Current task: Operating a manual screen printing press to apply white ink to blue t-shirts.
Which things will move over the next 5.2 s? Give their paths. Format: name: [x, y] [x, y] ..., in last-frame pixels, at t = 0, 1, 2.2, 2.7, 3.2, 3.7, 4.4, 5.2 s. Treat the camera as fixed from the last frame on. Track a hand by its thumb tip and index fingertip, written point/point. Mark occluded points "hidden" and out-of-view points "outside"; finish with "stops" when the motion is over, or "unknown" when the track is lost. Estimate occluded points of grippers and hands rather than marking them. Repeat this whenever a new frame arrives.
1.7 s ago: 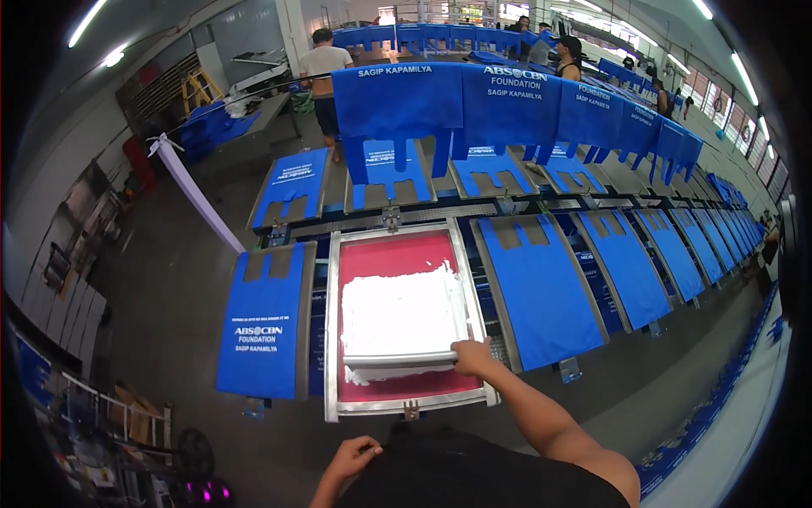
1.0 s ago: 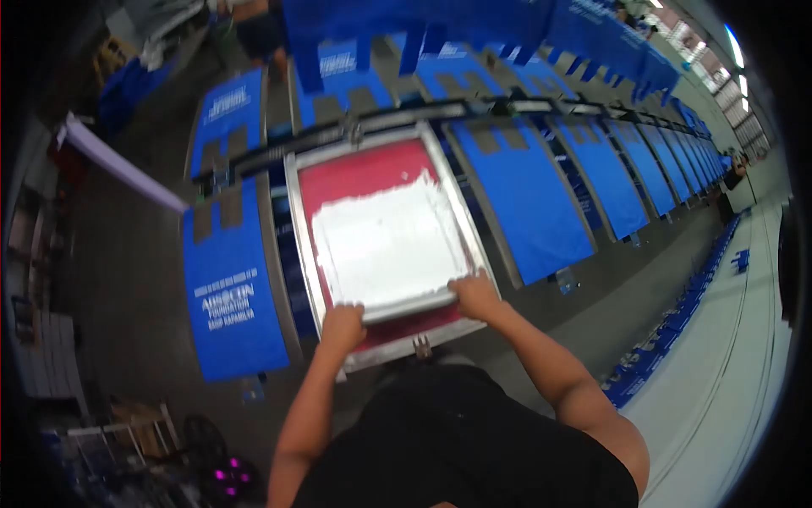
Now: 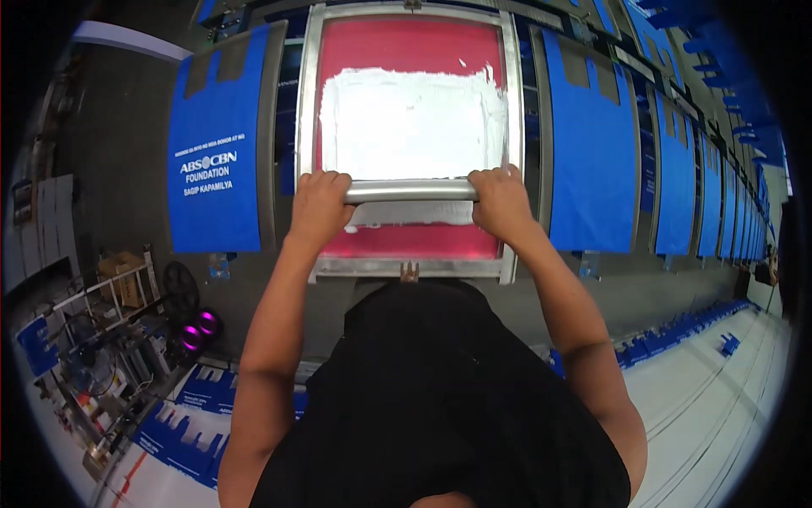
aluminum-handled squeegee: [410, 192] [402, 108] [426, 97] [423, 116] [410, 142] [393, 31] [216, 302] [340, 454]
metal-framed red printing screen: [410, 137] [410, 137] [410, 137] [410, 137] [410, 137] [410, 137] [242, 338] [340, 395]
left hand: [345, 205]/[345, 189] [346, 121]/[350, 109] [371, 105]/[371, 97] [368, 122]/[370, 112] [351, 144]/[359, 133] [344, 148]/[329, 149] [272, 421]/[279, 426] [356, 456]/[360, 454]
right hand: [488, 198]/[478, 182] [459, 117]/[454, 107] [484, 111]/[474, 98] [484, 134]/[472, 116] [473, 149]/[461, 132] [477, 43]/[459, 27] [250, 325]/[239, 300] [402, 465]/[399, 458]

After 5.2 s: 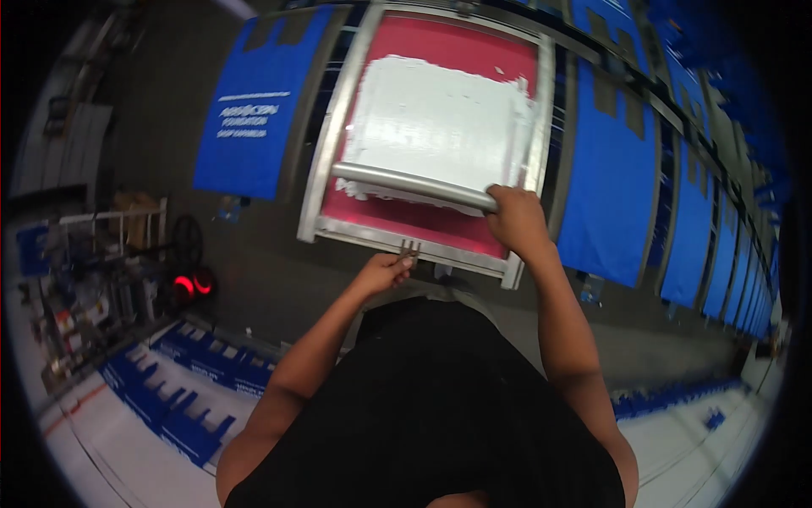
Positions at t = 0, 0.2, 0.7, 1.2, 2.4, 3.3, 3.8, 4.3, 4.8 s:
aluminum-handled squeegee: [419, 185] [370, 181] [399, 86] [417, 43] [414, 56] [425, 13] [414, 1] outside [391, 45]
metal-framed red printing screen: [436, 133] [427, 128] [438, 119] [438, 119] [438, 119] [438, 119] [438, 119] [409, 23] [408, 26]
left hand: [409, 258]/[410, 270] [359, 250]/[356, 263] [344, 79]/[348, 75] [376, 46]/[382, 35] [377, 54]/[384, 46] [395, 12]/[393, 9] [367, 109]/[357, 116] [389, 88]/[387, 105] [392, 88]/[388, 105]
right hand: [493, 211]/[492, 196] [441, 207]/[437, 190] [458, 107]/[451, 97] [463, 53]/[457, 44] [455, 64]/[448, 57] [462, 22]/[458, 17] [456, 5]/outside outside [419, 52]/[414, 42]

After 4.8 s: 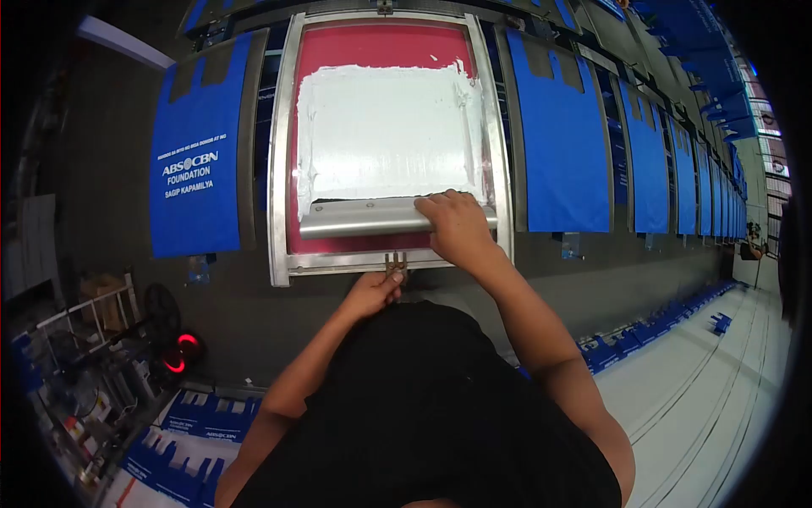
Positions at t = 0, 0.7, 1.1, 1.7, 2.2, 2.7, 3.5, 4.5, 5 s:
aluminum-handled squeegee: [391, 217] [338, 171] [445, 182] [485, 161] [457, 139] [465, 161] [434, 170] [445, 136] [448, 115]
metal-framed red printing screen: [388, 137] [344, 142] [433, 141] [466, 145] [452, 126] [455, 126] [451, 159] stops
left hand: [401, 272]/[399, 293] [225, 208]/[217, 204] [312, 208]/[300, 197] [366, 185]/[356, 177] [337, 163]/[324, 160] [352, 176]/[329, 166] [379, 184]/[383, 161] [390, 144]/[382, 132] [397, 121]/[391, 109]
right hand: [438, 227]/[426, 207] [404, 171]/[404, 158] [519, 192]/[517, 180] [548, 176]/[545, 163] [528, 153]/[526, 140] [531, 170]/[529, 153] [496, 178]/[487, 163] [513, 149]/[498, 132] [510, 131]/[500, 118]

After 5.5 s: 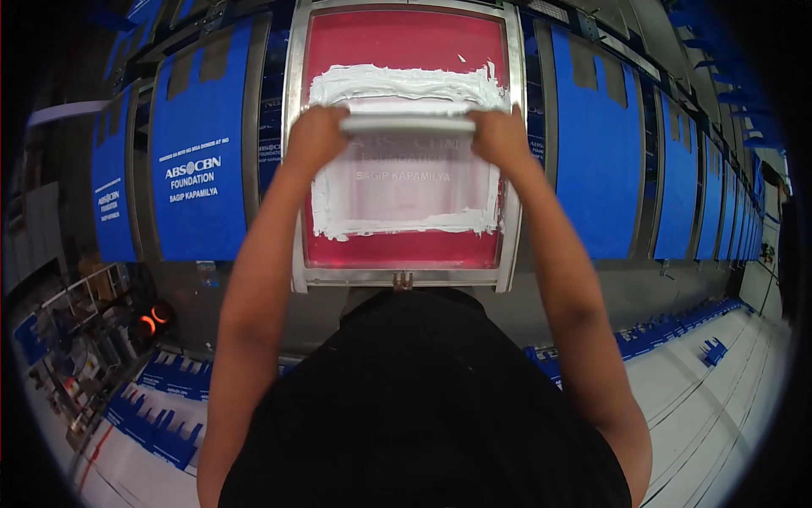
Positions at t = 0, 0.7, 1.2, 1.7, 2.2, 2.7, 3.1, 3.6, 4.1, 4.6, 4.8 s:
aluminum-handled squeegee: [407, 124] [401, 95] [398, 65] [405, 76] [392, 189] [386, 150] [500, 167] [555, 168] [508, 154] [409, 164] [404, 155]
metal-framed red printing screen: [406, 140] [406, 140] [407, 139] [417, 117] [400, 115] [387, 116] [474, 124] [540, 133] [490, 125] [401, 130] [398, 125]
left hand: [348, 132]/[344, 120] [351, 111]/[340, 95] [407, 291]/[405, 297] [429, 264]/[424, 284] [403, 251]/[396, 270] [270, 175]/[261, 173] [357, 189]/[347, 176] [454, 172]/[436, 160] [382, 180]/[371, 170] [287, 194]/[286, 186] [283, 183]/[283, 178]
right hand: [482, 137]/[469, 122] [477, 108]/[465, 94] [475, 77]/[458, 61] [465, 96]/[444, 74] [452, 200]/[441, 181] [460, 156]/[462, 145] [574, 194]/[573, 180] [617, 195]/[615, 182] [578, 171]/[576, 159] [485, 168]/[486, 158] [481, 165]/[484, 155]

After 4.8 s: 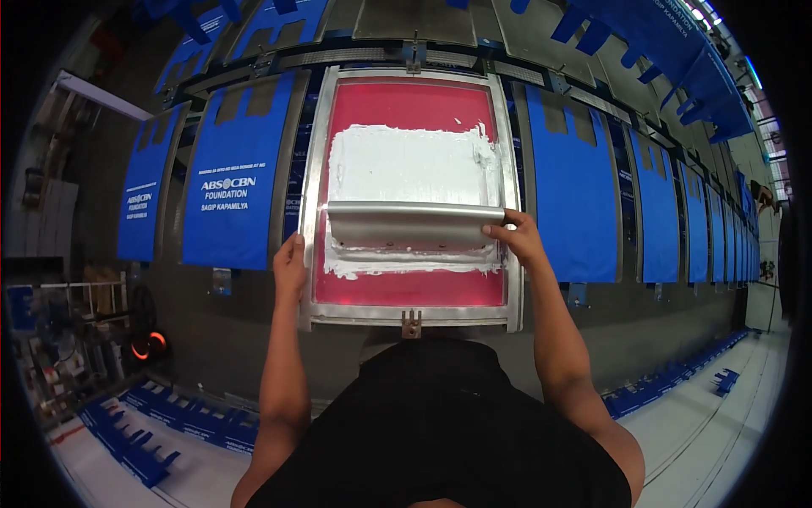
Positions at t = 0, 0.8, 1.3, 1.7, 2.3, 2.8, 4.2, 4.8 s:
aluminum-handled squeegee: [415, 222] [419, 206] [463, 204] [471, 204] [448, 198] [436, 220] [415, 319] [410, 306]
metal-framed red printing screen: [411, 193] [414, 178] [442, 187] [445, 187] [432, 174] [425, 177] [416, 201] [416, 201]
left hand: [300, 238]/[299, 234] [299, 217]/[298, 215] [347, 214]/[341, 211] [357, 214]/[349, 212] [326, 205]/[322, 206] [325, 222]/[312, 216] [356, 330]/[361, 310] [343, 315]/[352, 294]
right hand: [486, 232]/[489, 224] [492, 214]/[493, 203] [530, 217]/[529, 207] [537, 216]/[536, 206] [516, 209]/[517, 199] [504, 229]/[505, 215] [482, 329]/[472, 308] [483, 315]/[466, 297]

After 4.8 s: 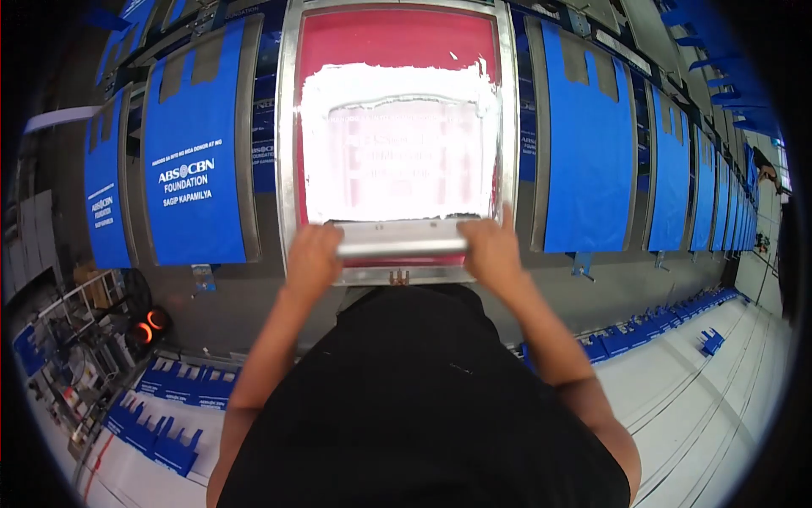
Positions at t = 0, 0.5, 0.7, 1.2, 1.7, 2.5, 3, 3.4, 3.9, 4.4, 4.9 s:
aluminum-handled squeegee: [402, 240] [402, 179] [408, 206] [411, 237] [389, 55] [405, 66] [384, 162] [355, 138] [377, 139] [504, 160] [499, 143]
metal-framed red printing screen: [400, 137] [400, 137] [400, 137] [400, 137] [400, 137] [415, 114] [392, 99] [375, 99] [383, 109] [494, 133] [486, 122]
left hand: [334, 254]/[340, 232] [332, 189]/[335, 169] [342, 217]/[348, 195] [340, 241]/[351, 220] [324, 77]/[305, 54] [428, 260]/[424, 281] [388, 235]/[381, 255] [317, 205]/[305, 212] [250, 174]/[247, 169] [389, 177]/[379, 168] [378, 162]/[361, 156]
right hand: [479, 248]/[462, 229] [485, 190]/[475, 176] [483, 211]/[469, 192] [484, 243]/[470, 223] [487, 66]/[467, 49] [470, 88]/[446, 67] [454, 175]/[449, 156] [419, 147]/[429, 142] [451, 147]/[456, 139] [567, 180]/[565, 169] [564, 163]/[563, 150]

